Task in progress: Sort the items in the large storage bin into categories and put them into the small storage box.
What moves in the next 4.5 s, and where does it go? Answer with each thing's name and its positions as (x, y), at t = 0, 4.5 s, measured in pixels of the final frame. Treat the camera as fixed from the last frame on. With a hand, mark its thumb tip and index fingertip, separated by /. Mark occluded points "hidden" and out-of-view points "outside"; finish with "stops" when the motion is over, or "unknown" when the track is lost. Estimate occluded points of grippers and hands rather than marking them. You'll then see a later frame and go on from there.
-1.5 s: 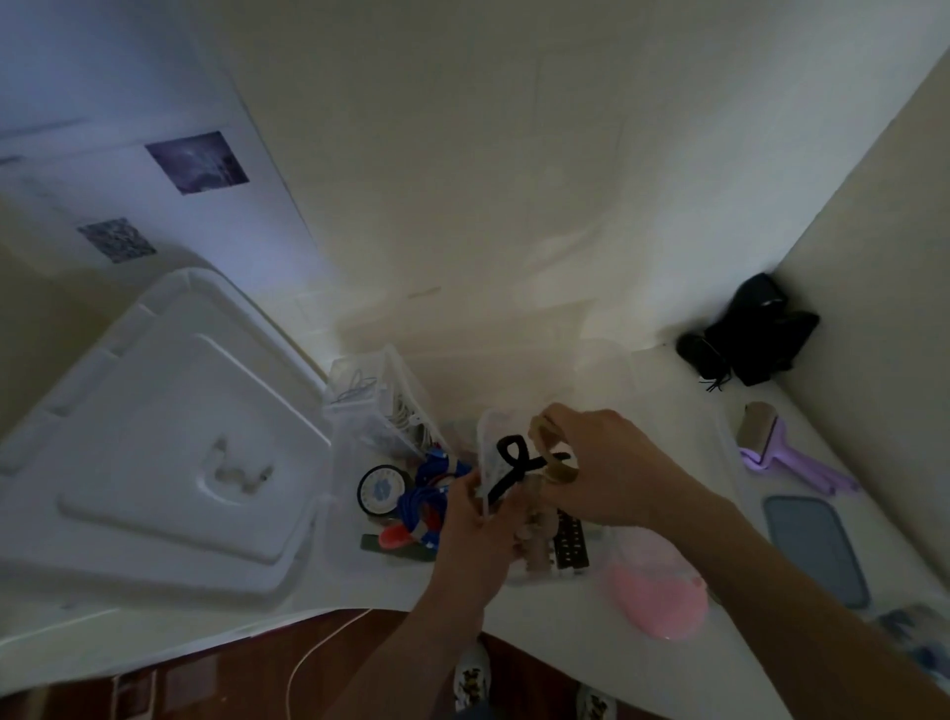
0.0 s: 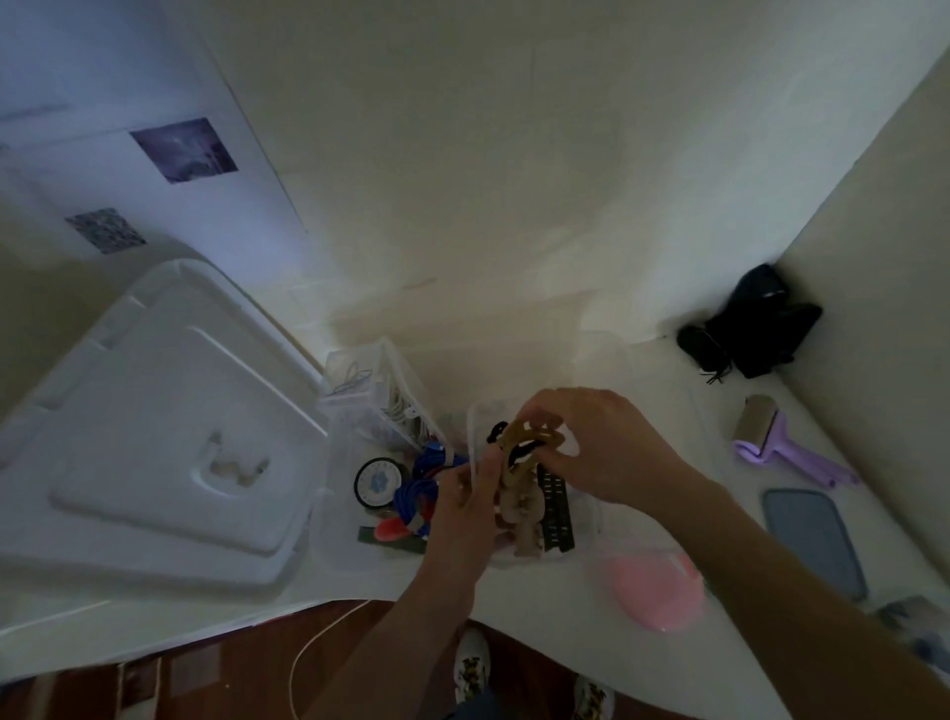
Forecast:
tan hair claw clip: (527, 439) (319, 486)
small clear hair clip box with white-rimmed lid: (522, 487) (314, 530)
left hand: (496, 452)/(492, 465) (288, 493)/(300, 510)
right hand: (538, 447)/(520, 422) (517, 445)/(503, 439)

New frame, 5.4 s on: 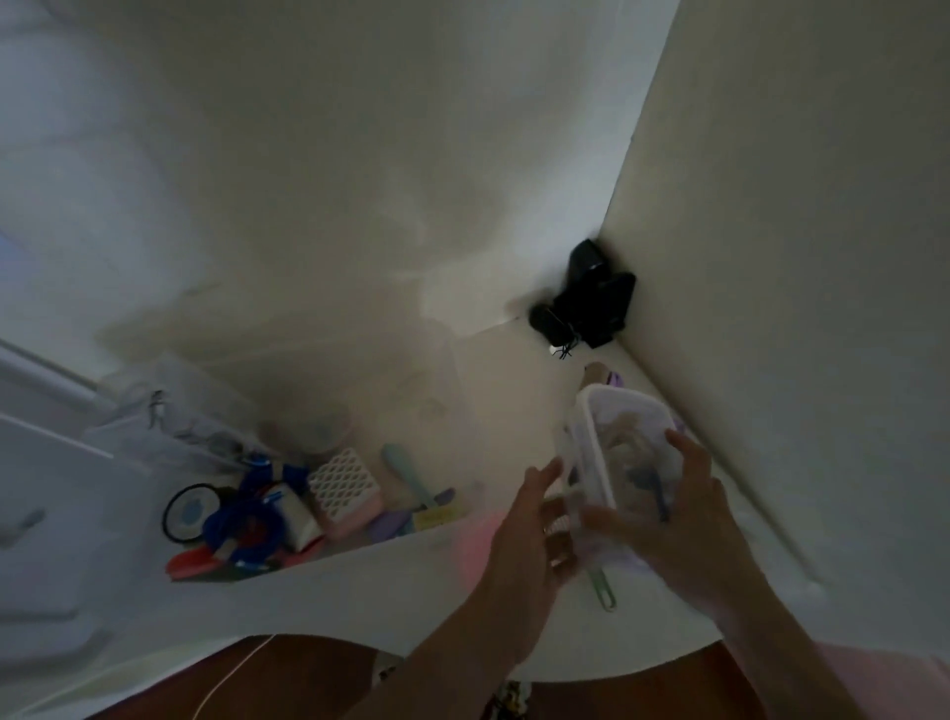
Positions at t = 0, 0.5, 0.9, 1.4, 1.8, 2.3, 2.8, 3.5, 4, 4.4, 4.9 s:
tan hair claw clip: (412, 433) (522, 402) (522, 412) stops
small clear hair clip box with white-rimmed lid: (626, 468) (529, 413) (528, 426) stops
round clear jar: (307, 435) (307, 435) (307, 435) (307, 435) (307, 435) (307, 435) (301, 435) (369, 411) (450, 479) (616, 592) (585, 633)
round clear jar lid: hidden hidden hidden hidden hidden hidden hidden (364, 405) (452, 467) (621, 587) (588, 636)
left hand: (539, 473)/(570, 469) (517, 574)/(524, 572) (498, 590)/(506, 586) (465, 566)/(479, 559) (429, 560)/(448, 563) (162, 507)/(111, 478) (155, 451)/(80, 428) (275, 473)/(251, 425) (461, 530)/(420, 439) (613, 636)/(590, 535) (576, 670)/(548, 606)
right hand: (568, 521)/(657, 429) (497, 444)/(551, 391) (495, 450)/(555, 401) (571, 577)/(580, 550) (540, 545)/(552, 516) (300, 466)/(311, 422) (300, 461)/(308, 406) (331, 455)/(369, 374) (417, 528)/(459, 415) (586, 639)/(628, 530) (563, 647)/(608, 585)

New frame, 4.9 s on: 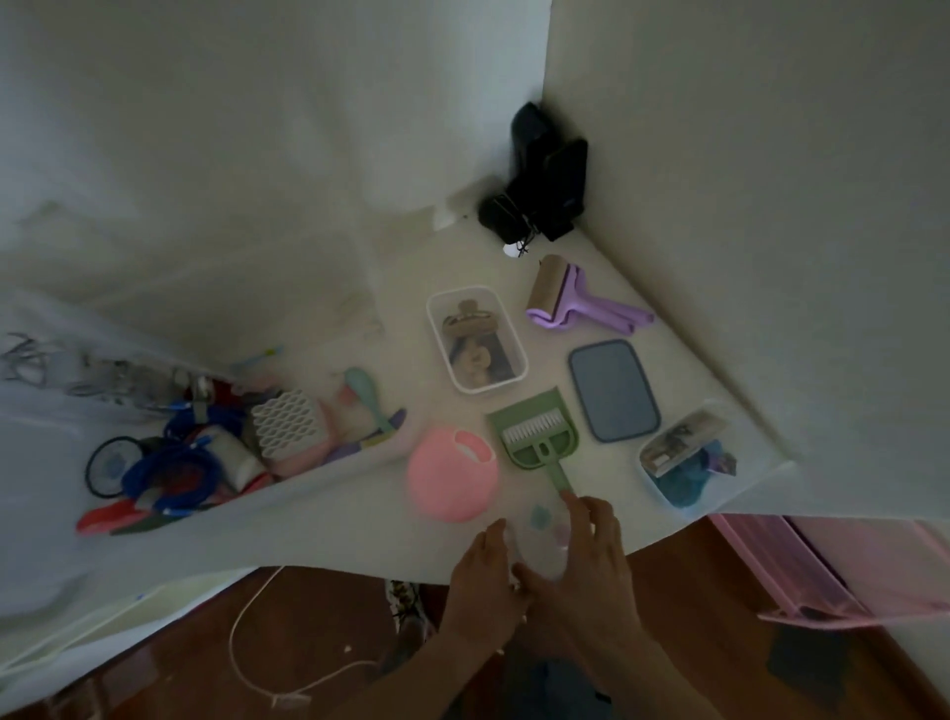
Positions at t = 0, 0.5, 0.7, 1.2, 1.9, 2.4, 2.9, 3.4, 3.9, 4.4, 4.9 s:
round clear jar: (540, 537) (537, 501) (534, 505) (539, 510) stops
round clear jar lid: (542, 540) (540, 505) (535, 507) (541, 517) stops
purple and teal brushes: (365, 423) (365, 423) (365, 423) (365, 423) (365, 423) (366, 416) (349, 378) (350, 372) (345, 364) (313, 302) (402, 318)
small green cube: hidden hidden hidden hidden hidden hidden hidden (364, 439) (355, 417) (342, 386) (321, 338)
left hand: (533, 572)/(506, 515) (505, 553)/(488, 491) (498, 552)/(486, 510) (231, 401)/(243, 401) (262, 421)/(273, 393) (320, 436)/(318, 428) (326, 377)/(324, 379) (352, 426)/(343, 419) (366, 427)/(386, 435) (305, 398)/(298, 416) (310, 344)/(356, 329)
right hand: (511, 555)/(561, 490) (509, 549)/(554, 473) (498, 554)/(547, 465) (289, 372)/(273, 359) (331, 375)/(321, 380) (380, 458)/(383, 432) (340, 384)/(361, 369) (351, 368)/(371, 370) (351, 354)/(377, 335) (307, 320)/(324, 328) (360, 306)/(363, 348)

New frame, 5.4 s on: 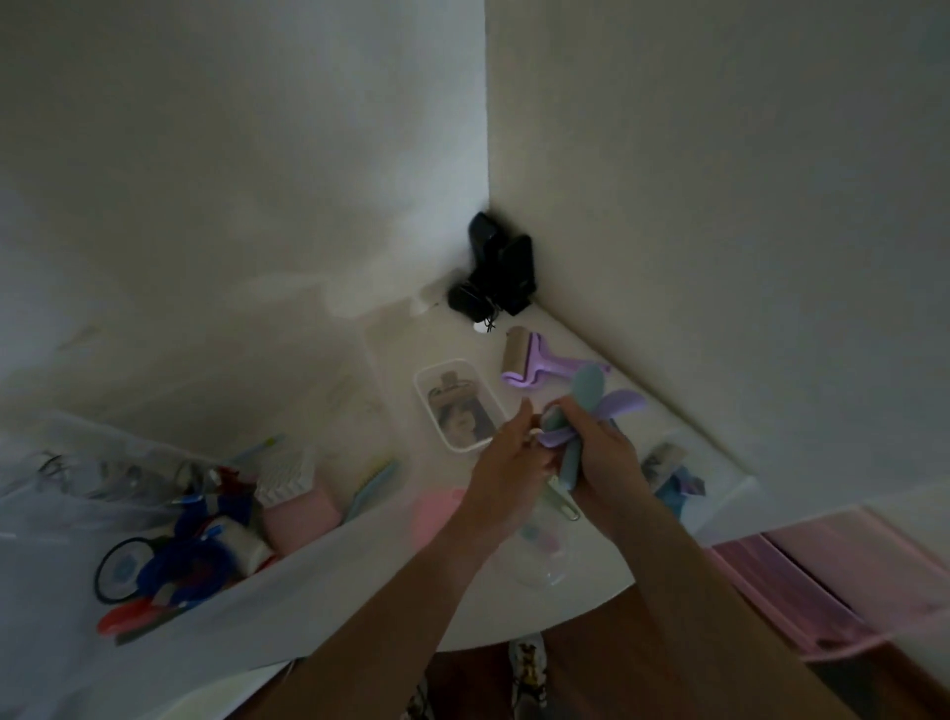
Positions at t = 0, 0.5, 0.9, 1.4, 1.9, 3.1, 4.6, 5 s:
round clear jar: (536, 552) (536, 552) (536, 552) (536, 552) (536, 552) (485, 455) (535, 433) (539, 449)
round clear jar lid: (539, 558) (539, 558) (539, 558) (539, 558) (539, 558) (525, 364) (549, 402) (553, 440)
purple and teal brushes: (585, 417) (587, 449) (576, 443) (558, 424) (547, 423) stops
small green cube: (548, 423) (569, 434) (581, 440) (593, 446) (587, 523) (468, 435) hidden hidden
left hand: (560, 440)/(556, 399) (593, 516)/(597, 502) (604, 500)/(600, 493) (582, 452)/(566, 452) (536, 618)/(530, 508) (524, 496)/(459, 408) (514, 389)/(566, 397) (537, 387)/(584, 424)
right hand: (561, 406)/(545, 417) (562, 460)/(561, 475) (581, 406)/(561, 442) (589, 437)/(582, 438) (566, 544)/(555, 526) (542, 361)/(474, 370) (531, 460)/(510, 362) (575, 501)/(490, 395)

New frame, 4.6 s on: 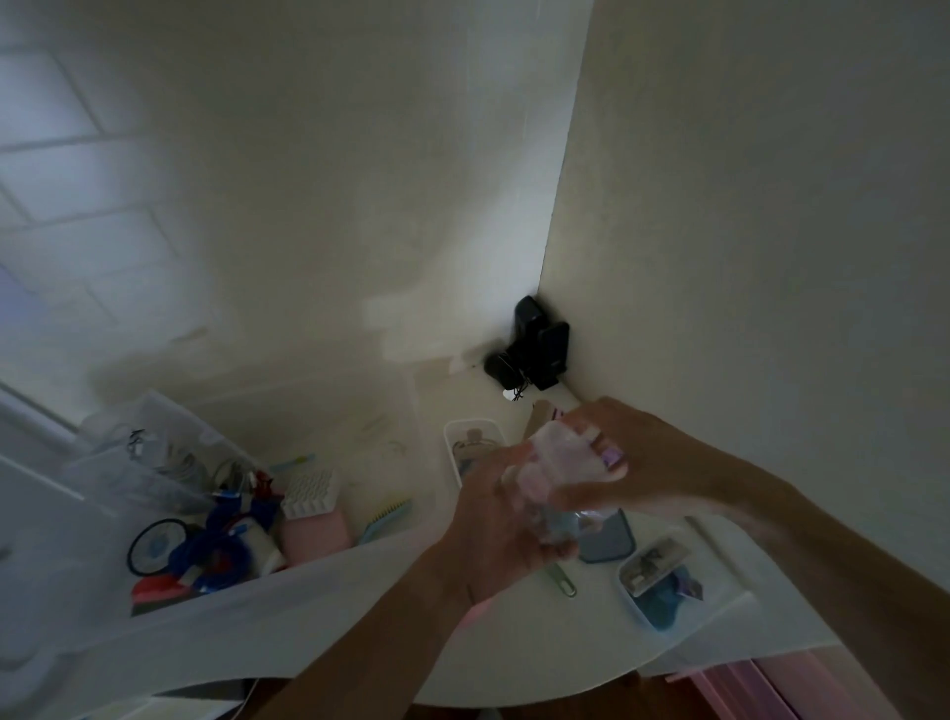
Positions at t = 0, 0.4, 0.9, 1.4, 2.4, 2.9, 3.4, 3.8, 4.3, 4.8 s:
round clear jar: (557, 487) (558, 501) (558, 484) (556, 485) (534, 623) stops
round clear jar lid: (574, 462) (574, 491) (583, 475) (575, 477) (540, 623) (524, 619) (509, 616) (509, 616) (509, 616) hidden
blue brush with yellow bristles: (383, 521) (383, 521) (383, 521) (383, 521) (383, 521) (383, 521) (383, 521) (345, 551) (358, 487) (600, 529)
left hand: (549, 444)/(587, 462) (566, 447)/(600, 488) (563, 427)/(595, 461) (558, 431)/(598, 463) (515, 614)/(521, 614) (476, 561)/(484, 575) (251, 536)/(240, 521) (274, 522)/(273, 503) (305, 485)/(310, 456) (563, 555)/(562, 562)
right hand: (554, 504)/(547, 423) (585, 547)/(531, 443) (566, 517)/(554, 427) (577, 536)/(556, 423) (519, 648)/(549, 585) (507, 543)/(521, 514) (377, 485)/(364, 453) (401, 546)/(371, 506) (376, 487)/(365, 458) (617, 559)/(603, 528)

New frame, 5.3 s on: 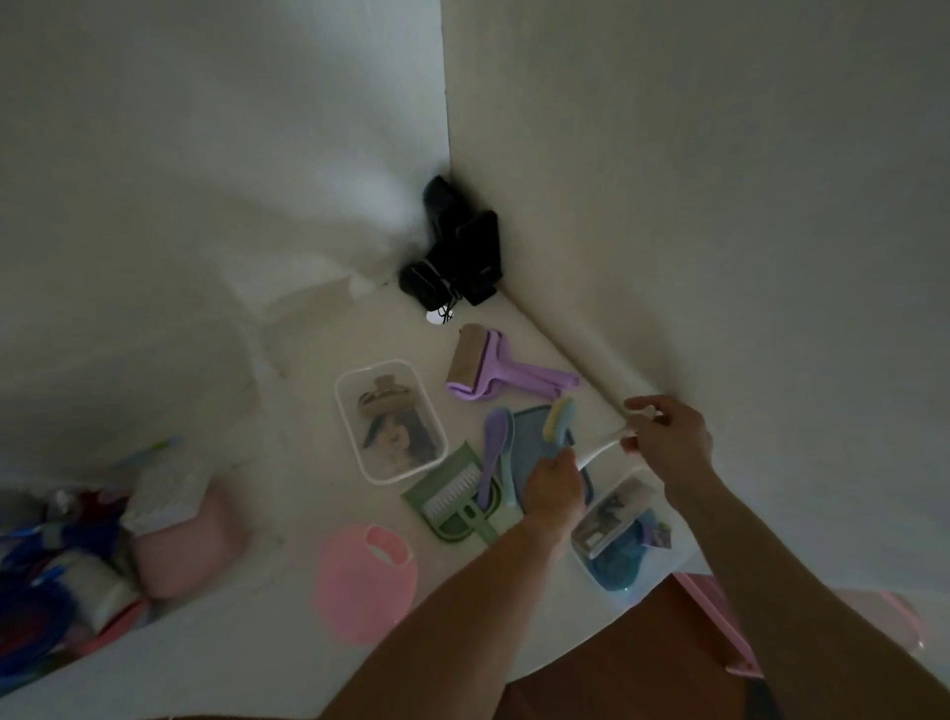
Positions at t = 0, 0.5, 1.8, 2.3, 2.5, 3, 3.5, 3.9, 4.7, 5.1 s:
blue brush with yellow bristles: (558, 439) (600, 453) stops
white long-handled brush: (613, 438) (542, 464) hidden hidden hidden hidden hidden hidden hidden hidden
clear lidded box of cables: outside outside outside (55, 464) (94, 472) (36, 546) (40, 550) (18, 584) (44, 610) (83, 591)
left hand: (570, 453)/(572, 470) (507, 475)/(511, 464) outside (5, 484)/(57, 509) (74, 498)/(89, 506) (44, 580)/(21, 588) (43, 599)/(37, 589) outside outside outside/(20, 544)
right hand: (634, 423)/(628, 406) (558, 518)/(550, 511) (21, 532)/(50, 491) (132, 416)/(152, 408) (160, 414)/(168, 406) (146, 512)/(128, 481) (106, 532)/(116, 487) (122, 481)/(144, 486) (180, 637)/(155, 522) (184, 626)/(172, 507)

